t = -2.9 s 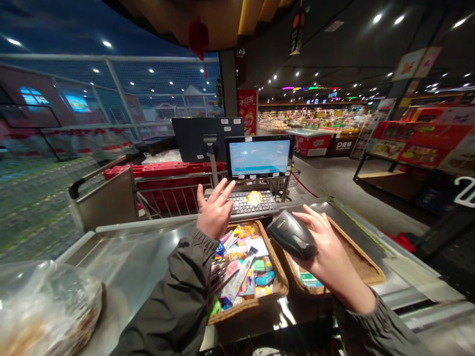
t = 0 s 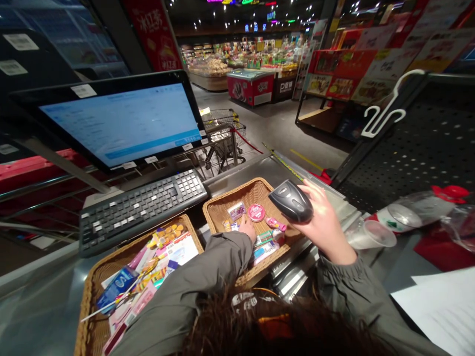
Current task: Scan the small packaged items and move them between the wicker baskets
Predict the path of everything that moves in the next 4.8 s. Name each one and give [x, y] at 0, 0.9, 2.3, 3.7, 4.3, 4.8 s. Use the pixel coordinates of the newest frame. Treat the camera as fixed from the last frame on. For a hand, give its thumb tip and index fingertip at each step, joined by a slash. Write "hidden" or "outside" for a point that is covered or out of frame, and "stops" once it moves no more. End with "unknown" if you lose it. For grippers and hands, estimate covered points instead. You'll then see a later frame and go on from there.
black handheld barcode scanner: [291, 201] [287, 203] [183, 259] [213, 249] [265, 226] [268, 209]
long green candy pack: [264, 237] [237, 251] [129, 212] [201, 297] stops
right hand: [285, 215]/[287, 201] [281, 217]/[283, 199] [183, 277]/[179, 253] [212, 270]/[213, 252] [260, 243]/[262, 225] [267, 223]/[266, 208]

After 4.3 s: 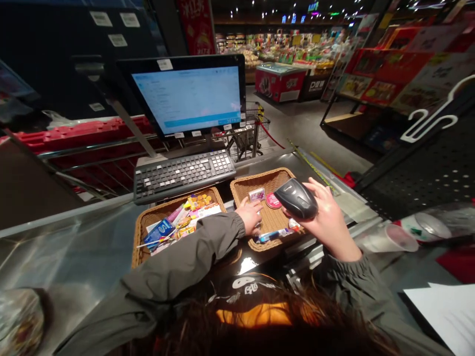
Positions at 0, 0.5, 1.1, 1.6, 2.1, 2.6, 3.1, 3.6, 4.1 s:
black handheld barcode scanner: [296, 199] [298, 188] [302, 184] [294, 186] [260, 205] [236, 222] [206, 229] [188, 239] [224, 220]
small light-blue candy pack: [269, 236] [269, 236] [274, 221] [253, 166] [213, 156] [187, 171] [161, 198] [155, 218] hidden
left hand: [259, 233]/[259, 223] [271, 239]/[271, 226] [270, 222]/[272, 217] [242, 171]/[244, 169] [196, 165]/[198, 160] [170, 182]/[172, 177] [143, 210]/[144, 207] [142, 227]/[145, 224] [148, 217]/[153, 203]
right hand: [290, 212]/[293, 198] [295, 199]/[296, 186] [295, 195]/[299, 183] [287, 198]/[289, 180] [258, 218]/[252, 195] [238, 235]/[228, 216] [211, 245]/[201, 227] [193, 253]/[182, 235] [223, 235]/[221, 217]

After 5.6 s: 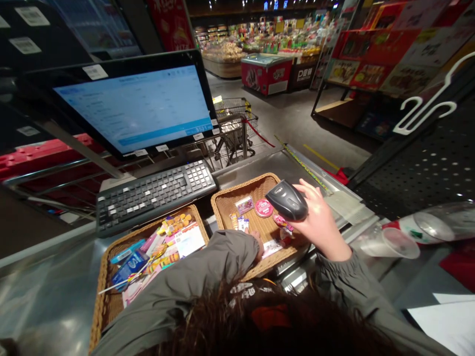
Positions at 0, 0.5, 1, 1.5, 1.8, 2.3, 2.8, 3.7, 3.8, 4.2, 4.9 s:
black handheld barcode scanner: [287, 201] [288, 201] [291, 200] [278, 207] [245, 220] [207, 257] [177, 284] [228, 250] [238, 240] [283, 222] [289, 200]
white and purple candy stick: hidden hidden hidden [221, 170] [181, 178] [145, 201] [123, 241] [142, 254] [141, 255] [133, 262] [133, 262]
right hand: [282, 215]/[284, 198] [282, 215]/[285, 199] [286, 214]/[288, 200] [273, 220]/[273, 200] [244, 235]/[237, 212] [209, 272]/[199, 248] [180, 303]/[170, 278] [225, 270]/[225, 248] [235, 262]/[237, 240] [276, 239]/[281, 219] [284, 213]/[285, 195]

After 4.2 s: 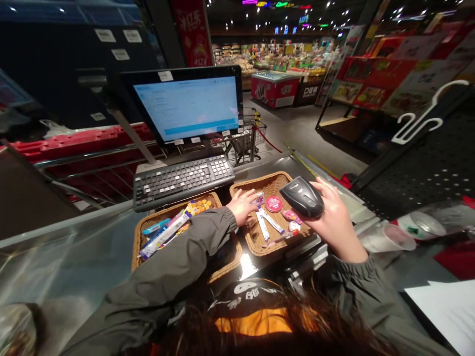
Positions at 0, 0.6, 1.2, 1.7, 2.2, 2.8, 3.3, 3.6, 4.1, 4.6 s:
black handheld barcode scanner: [301, 198] [304, 186] [301, 183] [307, 181] [267, 196] [230, 228] [221, 236] [220, 238] [214, 238] [258, 211]
white and purple candy stick: [272, 222] [272, 222] [274, 222] [273, 182] [238, 160] [194, 177] [182, 198] [180, 216] [168, 231] [168, 231]
left hand: [252, 219]/[258, 213] [265, 208]/[267, 210] [267, 208]/[268, 209] [260, 177]/[258, 178] [209, 161]/[209, 170] [154, 181]/[157, 193] [143, 204]/[144, 215] [146, 222]/[144, 233] [152, 250]/[153, 260] [185, 236]/[187, 227]
right hand: [295, 211]/[299, 196] [300, 196]/[301, 182] [294, 193]/[298, 179] [299, 192]/[304, 175] [268, 207]/[262, 188] [233, 239]/[225, 219] [227, 250]/[215, 228] [224, 253]/[215, 232] [217, 255]/[210, 233] [257, 226]/[256, 211]

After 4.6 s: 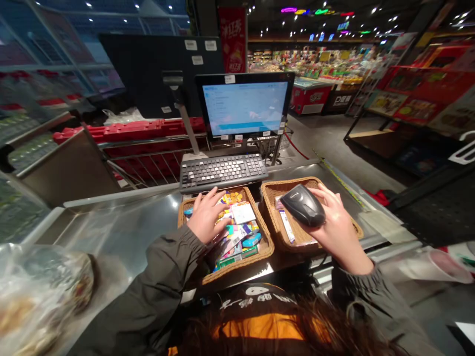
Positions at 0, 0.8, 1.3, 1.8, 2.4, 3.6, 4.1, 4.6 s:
black handheld barcode scanner: [303, 206] [341, 199] [333, 194] [343, 193] [332, 193] [276, 224] [269, 227] [270, 227]
white and purple candy stick: [286, 225] [286, 225] [286, 225] [303, 209] [303, 164] [238, 187] [226, 216] [223, 235]
left hand: [229, 218]/[230, 211] [292, 211]/[299, 209] unknown
right hand: [301, 219]/[301, 205] [336, 208]/[339, 195] [330, 203]/[331, 191] [335, 202]/[341, 189] [332, 203]/[329, 185] [277, 237]/[272, 218] [270, 242]/[266, 220] [271, 241]/[268, 221]

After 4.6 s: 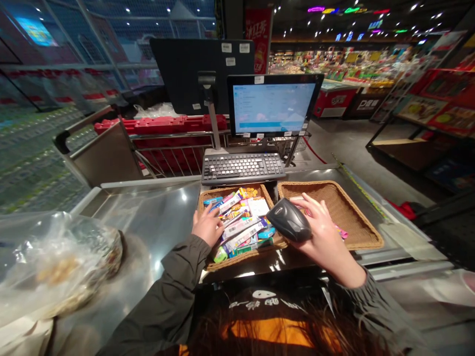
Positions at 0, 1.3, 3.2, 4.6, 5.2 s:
black handheld barcode scanner: [289, 221] [375, 198] [368, 197] [314, 204] [294, 217]
pink and yellow candy packet: [320, 242] [320, 242] [325, 225] [272, 157] [245, 167]
left hand: [223, 225]/[222, 230] [303, 247]/[309, 243] [309, 225]/[317, 218] [246, 169]/[246, 161] [232, 178]/[229, 171]
right hand: [289, 233]/[287, 215] [366, 206]/[371, 198] [360, 205]/[366, 194] [316, 215]/[311, 195] [299, 227]/[291, 206]

